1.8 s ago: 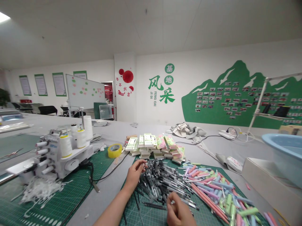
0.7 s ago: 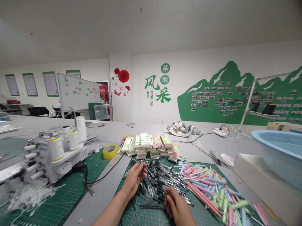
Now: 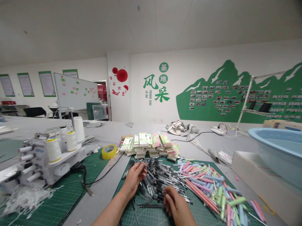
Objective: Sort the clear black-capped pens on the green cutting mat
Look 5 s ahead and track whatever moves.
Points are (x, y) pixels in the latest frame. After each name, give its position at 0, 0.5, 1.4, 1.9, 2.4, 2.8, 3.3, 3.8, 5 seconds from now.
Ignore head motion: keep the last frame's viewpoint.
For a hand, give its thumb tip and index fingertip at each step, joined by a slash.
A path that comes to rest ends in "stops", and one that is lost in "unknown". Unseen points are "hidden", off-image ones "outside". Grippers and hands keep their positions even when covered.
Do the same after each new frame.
clear pen with black grip: hidden hidden (163, 184) (172, 180) (172, 181) (172, 181) (171, 181) (168, 185) (165, 186)
left hand: (143, 165)/(146, 166) (145, 165)/(148, 167) (160, 183)/(163, 177) (137, 168)/(138, 168) (138, 182)/(141, 184) (139, 183)/(142, 184) (142, 179)/(145, 179) (149, 171)/(150, 170) (155, 173)/(156, 167)
right hand: (166, 194)/(163, 196) (166, 194)/(164, 197) (166, 192)/(163, 190) (175, 187)/(172, 188) (174, 188)/(172, 190) (173, 188)/(171, 192) (174, 187)/(171, 192) (169, 191)/(167, 196) (167, 191)/(165, 197)

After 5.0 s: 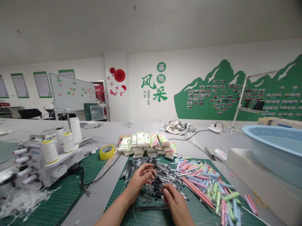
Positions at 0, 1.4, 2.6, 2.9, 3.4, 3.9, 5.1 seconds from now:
clear pen with black grip: (162, 184) (164, 184) (164, 185) (163, 185) (164, 183) (164, 185) (156, 185)
left hand: (152, 171)/(153, 166) (141, 163)/(145, 164) (142, 164)/(146, 166) (142, 166)/(146, 167) unknown

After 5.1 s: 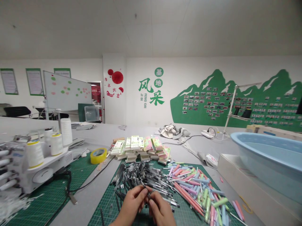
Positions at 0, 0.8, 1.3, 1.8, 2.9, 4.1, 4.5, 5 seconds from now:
left hand: (147, 189)/(150, 192) (148, 190)/(149, 194) (149, 190)/(150, 194) (148, 190)/(151, 192) (145, 176)/(147, 176) (144, 181)/(148, 181) stops
right hand: (149, 199)/(147, 205) (149, 200)/(147, 203) (149, 199)/(148, 204) (149, 199)/(148, 206) (149, 189)/(145, 195) (149, 197)/(149, 203) (148, 201)/(150, 201) (148, 198)/(150, 203)

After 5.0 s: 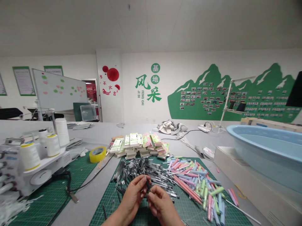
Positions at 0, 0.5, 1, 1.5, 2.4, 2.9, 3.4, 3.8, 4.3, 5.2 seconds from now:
clear pen with black grip: (149, 186) (148, 188) (147, 188) (149, 181) (118, 169) (119, 170) (120, 169) (119, 169) (119, 169) hidden
left hand: (146, 178)/(149, 178) (145, 178)/(150, 180) (145, 177)/(148, 181) (150, 183)/(154, 181) (116, 165)/(117, 166) (116, 169)/(118, 166) (116, 172)/(119, 166) (116, 170)/(119, 165) (115, 167)/(119, 165) (127, 168)/(130, 167)
right hand: (150, 193)/(151, 197) (150, 193)/(152, 198) (149, 193)/(152, 199) (151, 191)/(149, 188) (147, 195)/(146, 197) (150, 192)/(149, 194) (150, 193)/(148, 195) (150, 194)/(149, 194) (152, 192)/(150, 192) (163, 191)/(158, 188)

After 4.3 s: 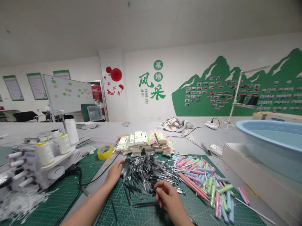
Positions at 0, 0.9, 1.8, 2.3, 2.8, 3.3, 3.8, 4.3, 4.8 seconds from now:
clear pen with black grip: hidden hidden hidden (142, 166) (140, 168) (137, 167) (139, 169) (151, 176) (163, 178)
left hand: (121, 164)/(125, 162) (133, 164)/(135, 164) (141, 172)/(144, 172) (141, 162)/(141, 161) (138, 165)/(140, 162) (135, 161)/(139, 162) (138, 162)/(141, 166) (148, 171)/(151, 169) (141, 176)/(143, 176)
right hand: (157, 188)/(155, 188) (168, 187)/(163, 184) (166, 189)/(161, 191) (165, 191)/(160, 191) (162, 185)/(160, 178) (160, 188)/(158, 183) (160, 189)/(156, 184) (157, 188)/(155, 185) (164, 179)/(163, 178)

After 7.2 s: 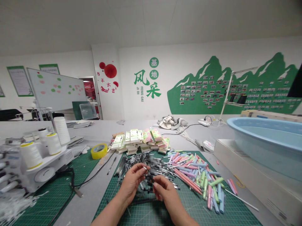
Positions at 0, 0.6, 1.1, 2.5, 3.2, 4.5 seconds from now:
clear pen with black grip: (152, 179) (152, 179) (151, 180) (150, 180) (146, 172) (120, 165)
left hand: (145, 169)/(146, 167) (148, 173)/(151, 173) (148, 173)/(150, 173) (148, 174)/(151, 174) (150, 173)/(154, 174) (117, 164)/(119, 161)
right hand: (153, 183)/(153, 182) (153, 185)/(155, 186) (154, 181)/(151, 190) (152, 186)/(152, 192) (152, 184)/(149, 189) (153, 187)/(151, 186)

